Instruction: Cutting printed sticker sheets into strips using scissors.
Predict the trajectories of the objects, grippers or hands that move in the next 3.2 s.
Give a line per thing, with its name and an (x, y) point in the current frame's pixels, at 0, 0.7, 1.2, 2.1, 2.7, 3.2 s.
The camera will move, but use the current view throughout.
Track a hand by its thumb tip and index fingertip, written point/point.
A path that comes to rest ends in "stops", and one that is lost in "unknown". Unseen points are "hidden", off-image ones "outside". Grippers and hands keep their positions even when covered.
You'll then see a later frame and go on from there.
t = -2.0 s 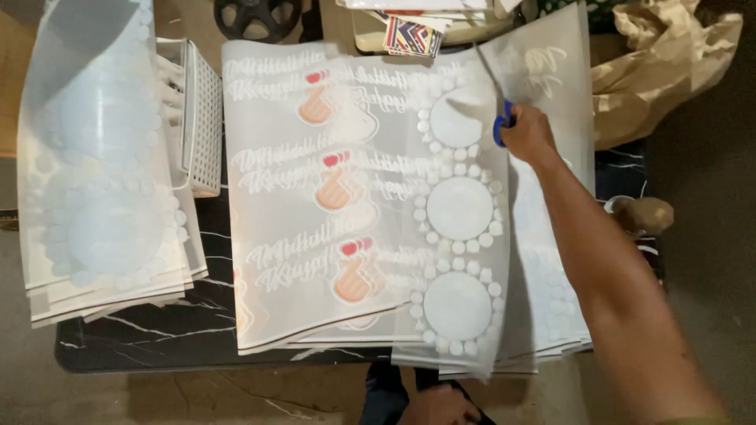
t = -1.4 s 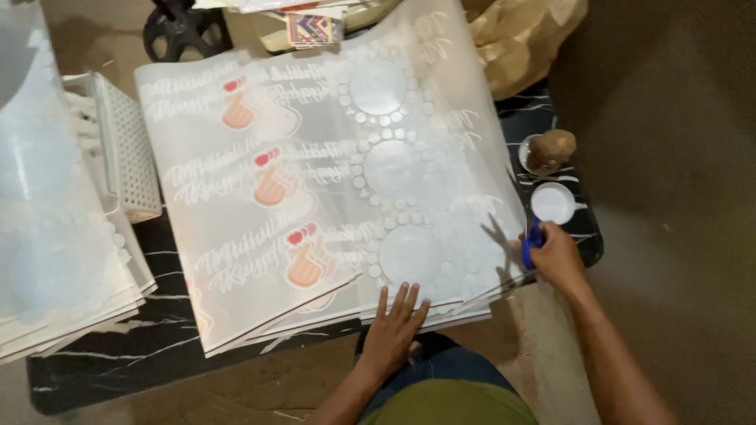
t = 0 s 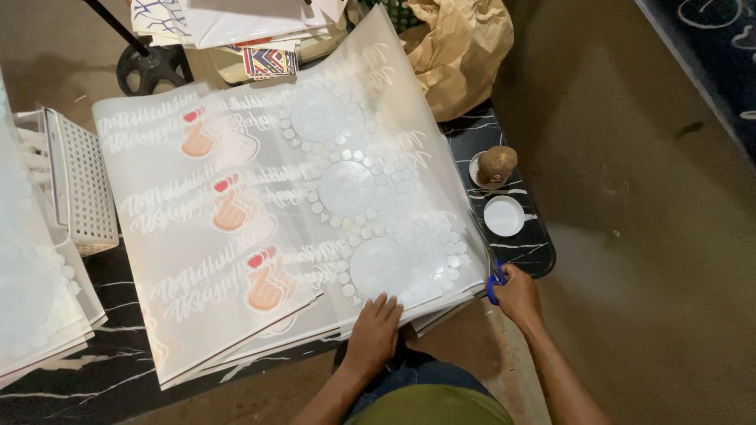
blue-handled scissors: (491, 272) (476, 293) (473, 263) (456, 234) stops
stack of sticker strips with circle designs: (360, 195) (366, 190) (362, 196) (359, 196) (410, 250) (400, 241)
left hand: (394, 328)/(399, 305) (412, 334)/(419, 302) (381, 302)/(383, 280) (413, 322)/(416, 298) (336, 232)/(355, 226) (343, 221)/(347, 215)
right hand: (491, 281)/(498, 276) (462, 290)/(454, 293) (456, 282)/(468, 277) (431, 293)/(427, 293) (524, 331)/(534, 306) (480, 321)/(491, 303)

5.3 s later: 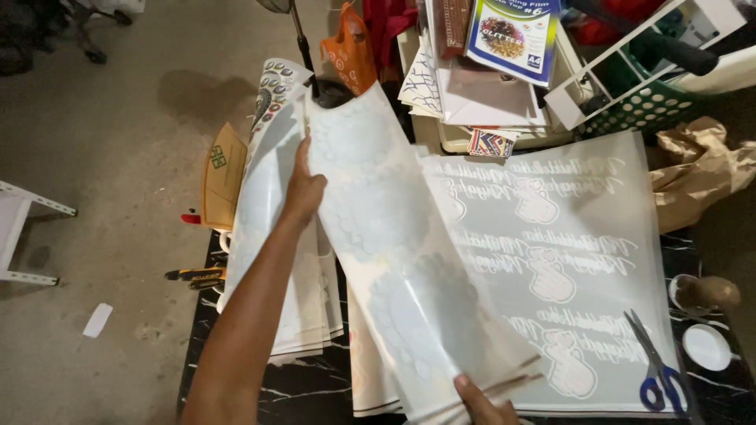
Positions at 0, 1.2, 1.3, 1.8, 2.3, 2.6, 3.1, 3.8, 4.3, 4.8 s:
blue-handled scissors: (656, 368) (656, 368) (656, 368) (656, 368) (656, 368) (647, 371) (637, 366) (561, 329) (554, 332) (553, 331)
stack of sticker strips with circle designs: (396, 248) (282, 220) (279, 223) (280, 216) stops
folded sticker sheet with finger-heart prints: (532, 272) (532, 272) (532, 272) (532, 272) (500, 280) (491, 278) (508, 275) (513, 279) (508, 278) (524, 289)
left hand: (322, 182)/(306, 137) (234, 289)/(219, 271) (234, 303)/(220, 285) (396, 378)/(396, 358) (461, 401)/(463, 378) (481, 400)/(475, 355) (438, 395)/(431, 342) (396, 382)/(406, 349) (439, 374)/(440, 342) (346, 415)/(341, 366)

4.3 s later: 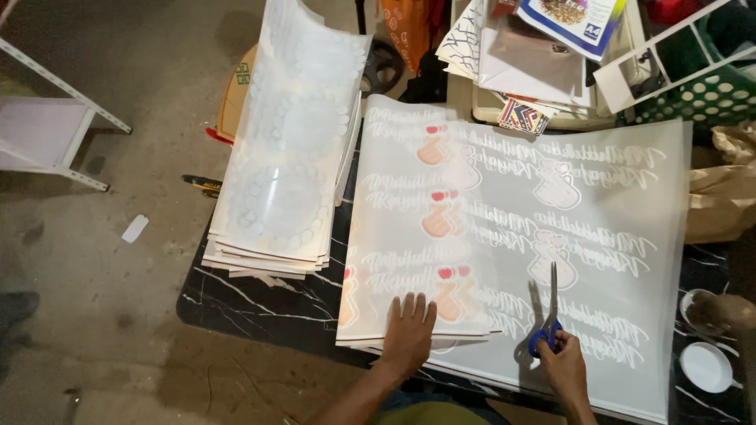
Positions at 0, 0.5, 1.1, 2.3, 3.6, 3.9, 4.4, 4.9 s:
blue-handled scissors: (550, 321) (553, 320) (555, 323) (704, 331) (748, 325) outside (739, 364) outside
left hand: (421, 329)/(428, 300) (319, 326)/(325, 287) (326, 310)/(319, 293) (448, 356)/(447, 324) (461, 365)/(452, 328) (479, 402)/(466, 328) (470, 374)/(465, 328) (455, 363)/(431, 350)
right hand: (538, 339)/(555, 335) (542, 339)/(559, 334) (540, 342)/(553, 334) (665, 341)/(693, 333) (719, 343)/(729, 344) (752, 314)/(751, 312) (684, 360)/(679, 370) (708, 387)/(708, 387)

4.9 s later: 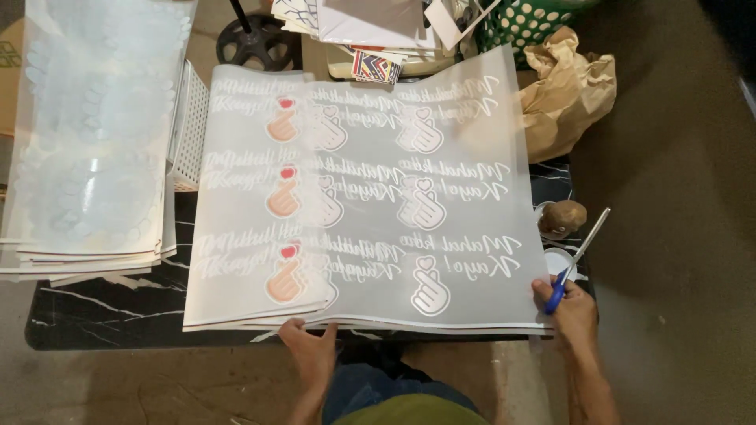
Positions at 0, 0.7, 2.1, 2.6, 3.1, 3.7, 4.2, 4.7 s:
blue-handled scissors: (569, 272) (518, 335) (407, 374) (406, 349) (407, 312) (406, 282) (407, 272) (405, 245)
folded sticker sheet with finger-heart prints: (366, 201) (358, 203) (353, 207) (350, 204) (351, 203) (351, 208) stops
left hand: (334, 321)/(308, 316) (388, 322)/(395, 321) (391, 323)/(396, 336) (388, 325)/(391, 344) (386, 325)/(389, 345) (381, 331)/(382, 350) stops
right hand: (535, 282)/(540, 282) (512, 363)/(526, 350) (400, 383)/(401, 393) (399, 356)/(394, 361) (403, 319)/(398, 333) (402, 288)/(400, 301) (403, 281)/(401, 294) (401, 249)/(399, 263)

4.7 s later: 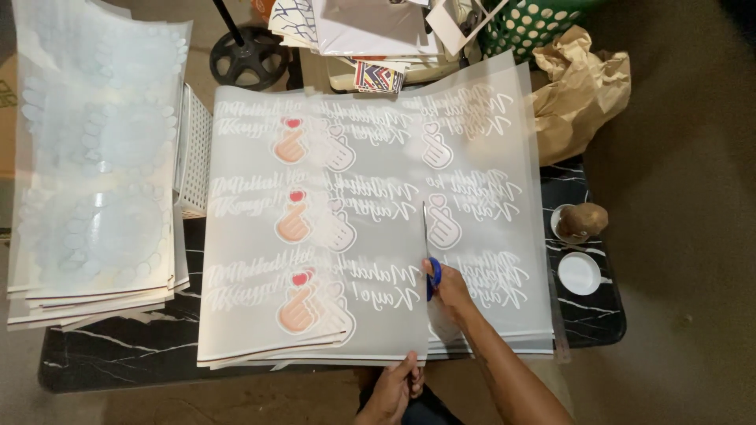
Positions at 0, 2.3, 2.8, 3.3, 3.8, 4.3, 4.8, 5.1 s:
blue-handled scissors: (430, 257) (409, 165) (453, 180) (468, 255) (482, 251) (532, 256) (526, 264) (536, 267)
folded sticker sheet with finger-heart prints: (369, 222) hidden (345, 212) (349, 214) (354, 214) (366, 217) (367, 219) (373, 220)
right hand: (426, 262)/(425, 277) (402, 171)/(409, 184) (437, 192)/(446, 184) (450, 271)/(463, 271) (475, 274)/(484, 266) (517, 270)/(536, 266) (513, 282)/(527, 278) (520, 282)/(540, 273)

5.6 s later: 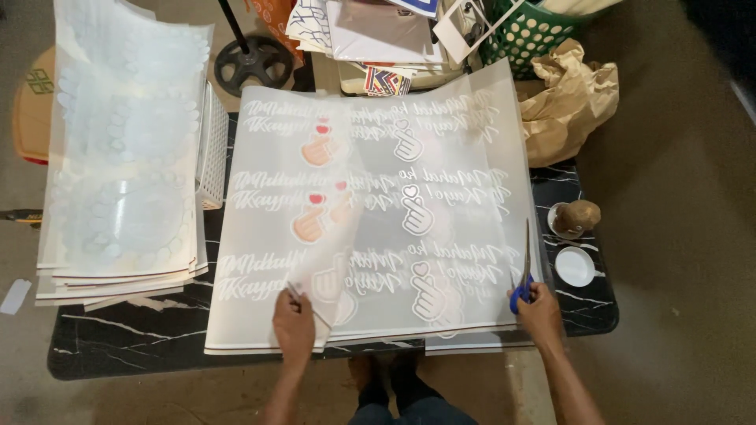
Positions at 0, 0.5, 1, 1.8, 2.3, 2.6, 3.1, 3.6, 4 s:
blue-handled scissors: (524, 277) (524, 299) (554, 281) (426, 366) (428, 367) (427, 345) (424, 325) (422, 297) (416, 267)
left hand: (304, 297)/(300, 293) (371, 314)/(367, 292) (403, 315)/(414, 315) (405, 315)/(408, 320) (406, 316)/(412, 328) (408, 322)/(412, 340) (406, 327)/(412, 347) (405, 332)/(407, 350) (404, 334)/(405, 352)
right hand: (510, 292)/(525, 290) (508, 302)/(517, 298) (535, 291)/(543, 285) (418, 379)/(419, 388) (421, 379)/(422, 388) (421, 356)/(421, 369) (418, 334)/(411, 346) (417, 302)/(420, 321) (411, 269)/(413, 286)

